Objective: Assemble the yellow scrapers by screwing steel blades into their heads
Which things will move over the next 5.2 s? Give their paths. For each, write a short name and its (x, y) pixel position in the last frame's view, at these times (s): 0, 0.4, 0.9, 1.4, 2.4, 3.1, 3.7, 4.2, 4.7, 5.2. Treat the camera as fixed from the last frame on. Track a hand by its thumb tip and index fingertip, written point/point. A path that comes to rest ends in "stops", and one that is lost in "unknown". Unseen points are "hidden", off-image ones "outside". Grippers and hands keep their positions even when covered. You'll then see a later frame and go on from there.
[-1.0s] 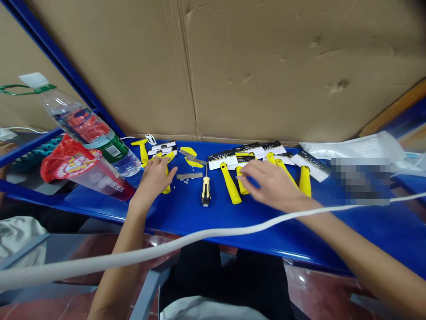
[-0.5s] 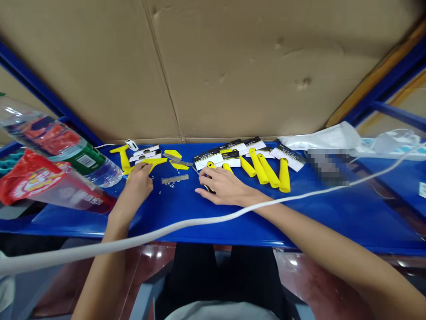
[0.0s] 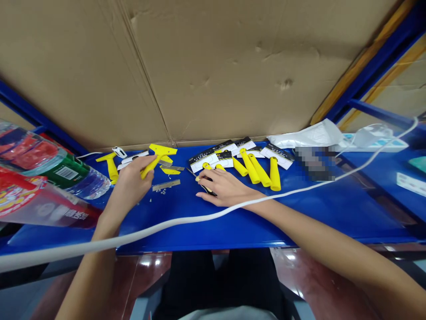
yellow scraper handle: (152, 164) (158, 168) (154, 176) (154, 178) (154, 155) (207, 163) (232, 143) (227, 150) (221, 164) (217, 179)
steel blade: (175, 168) (175, 168) (175, 168) (175, 168) (175, 168) (175, 168) (175, 169) (177, 161) (173, 146) (192, 158)
left hand: (151, 170)/(159, 157) (159, 173)/(159, 174) (156, 151)/(159, 151) (159, 159)/(160, 158) (154, 150)/(150, 140) (206, 157)/(207, 145) (174, 168)/(172, 166) (176, 159)/(176, 165) (173, 143)/(174, 150) (192, 156)/(193, 161)
right hand: (198, 196)/(198, 184) (224, 164)/(223, 166) (246, 140)/(249, 149) (239, 148)/(243, 156) (234, 157)/(237, 164) (210, 182)/(206, 178) (226, 159)/(228, 161) (223, 160)/(229, 163) (216, 168)/(218, 170) (207, 187)/(215, 186)

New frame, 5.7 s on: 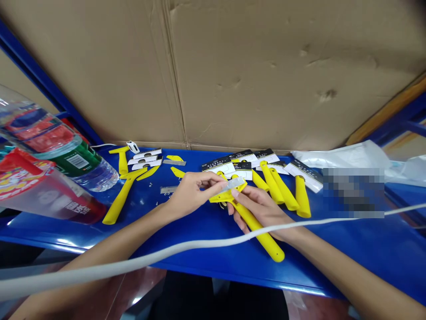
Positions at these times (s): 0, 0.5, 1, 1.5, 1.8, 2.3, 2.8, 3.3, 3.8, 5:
yellow scraper handle: (249, 216) (257, 214) (262, 206) (261, 207) (262, 207) (259, 208) (259, 210) (256, 215) (255, 216) (252, 215)
steel blade: (230, 185) (237, 181) (246, 169) (245, 171) (244, 171) (241, 174) (239, 176) (241, 178) (239, 177) (229, 181)
yellow clamp plate: (178, 172) (180, 174) (181, 174) (183, 172) (184, 155) (201, 151) (218, 163) (231, 187) (241, 186) (234, 188)
left hand: (226, 184)/(227, 186) (213, 167)/(216, 171) (186, 177)/(182, 174) (188, 175)/(187, 171) (188, 156)/(187, 156) (203, 162)/(199, 155) (215, 178)/(215, 156) (223, 192)/(242, 183) (222, 192)/(243, 182) (225, 180)/(231, 176)
right hand: (229, 190)/(231, 208) (238, 179)/(244, 205) (249, 170)/(253, 195) (247, 171)/(247, 196) (246, 172)/(250, 197) (243, 172)/(248, 198) (239, 175)/(243, 198) (233, 183)/(237, 201) (232, 187)/(237, 198) (229, 189)/(234, 204)

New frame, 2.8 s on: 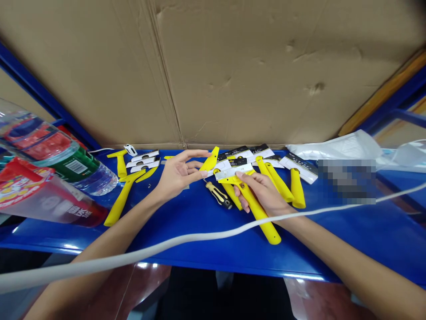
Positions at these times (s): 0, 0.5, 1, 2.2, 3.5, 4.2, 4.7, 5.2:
steel blade: (234, 172) (236, 174) (234, 173) (225, 177) (225, 168) (226, 168) (230, 172) (235, 172)
yellow clamp plate: (210, 161) (222, 182) (232, 181) (227, 183) (232, 176) (232, 176) (229, 181) (235, 179)
left hand: (210, 175)/(209, 154) (219, 188)/(236, 178) (218, 188)/(237, 178) (220, 177)/(227, 173) (215, 171)/(216, 169) (217, 174)/(217, 172) (221, 176)/(223, 176) (225, 183)/(233, 177)
right hand: (233, 171)/(239, 193) (228, 179)/(233, 197) (227, 183)/(233, 193) (224, 185)/(230, 199) (229, 177)/(234, 193) (229, 177)/(234, 193) (223, 187)/(231, 196) (226, 182)/(234, 194)

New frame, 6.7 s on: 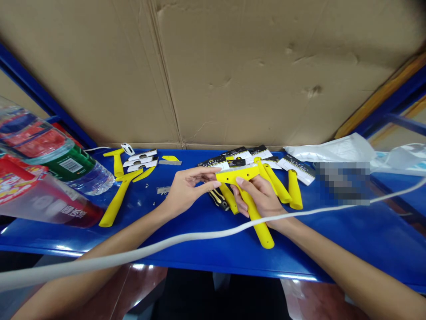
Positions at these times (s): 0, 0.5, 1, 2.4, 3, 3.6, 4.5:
yellow scraper handle: (250, 204) (256, 202) (227, 224) (235, 212) (235, 210) (238, 210) (234, 210)
steel blade: (236, 169) (246, 163) (205, 189) (218, 178) (218, 178) (227, 174) (218, 178)
yellow clamp plate: (238, 176) (247, 169) (208, 195) (220, 183) (220, 183) (227, 179) (219, 183)
left hand: (221, 186)/(221, 171) (164, 137)/(168, 152) (163, 195)/(160, 196) (171, 195)/(171, 196) (176, 195)/(173, 195) (217, 186)/(213, 183) (205, 177)/(205, 168)
right hand: (233, 178)/(236, 191) (241, 172)/(243, 188) (205, 201)/(210, 215) (214, 184)/(216, 195) (215, 184)/(217, 194) (218, 183)/(220, 192) (215, 184)/(219, 197)

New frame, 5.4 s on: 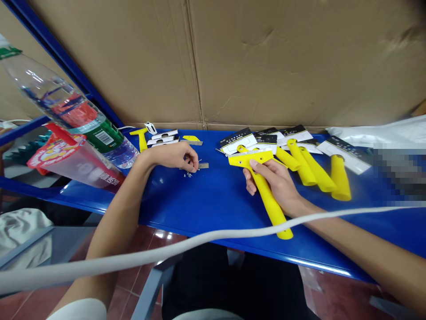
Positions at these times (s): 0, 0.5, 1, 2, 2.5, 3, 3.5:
yellow scraper handle: (264, 191) (262, 194) (255, 203) (260, 191) (272, 175) (268, 160) (268, 148)
steel blade: (250, 154) (243, 157) hidden hidden (279, 133) (282, 127) (285, 126)
yellow clamp plate: (251, 159) (244, 163) (233, 175) (256, 156) (277, 140) hidden hidden
left hand: (196, 173)/(197, 172) (225, 161)/(220, 159) (246, 176)/(239, 171) (242, 164)/(253, 151) (270, 170)/(283, 147) (260, 176)/(283, 142) (248, 170)/(286, 142)
right hand: (248, 161)/(249, 174) (239, 167)/(242, 180) (226, 180)/(236, 191) (245, 158)/(245, 171) (268, 148)/(269, 152) (275, 152)/(268, 149) (269, 151)/(265, 157)

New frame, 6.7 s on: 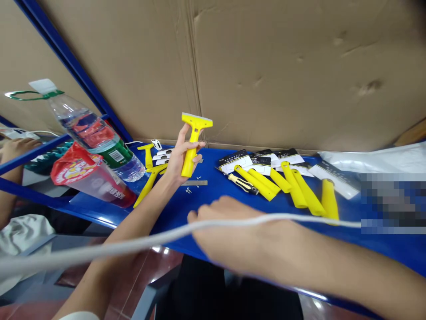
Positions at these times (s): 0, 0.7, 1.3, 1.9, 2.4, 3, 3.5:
yellow scraper handle: (193, 142) (198, 146) (202, 152) (205, 155) (222, 175) (225, 180) (225, 181)
steel blade: (198, 116) (209, 117) (218, 123) (218, 129) (237, 152) (246, 155) (247, 155)
left hand: (199, 146)/(186, 118) (200, 153)/(197, 118) (204, 160)/(205, 124) (209, 157)/(207, 130) (230, 178)/(230, 153) (229, 186)/(239, 158) (231, 189)/(239, 160)
right hand: (206, 244)/(204, 248) (198, 177)/(197, 180) (211, 178)/(205, 182) (217, 175)/(223, 180) (231, 197)/(229, 194) (262, 166)/(260, 165) (256, 170)/(255, 170)

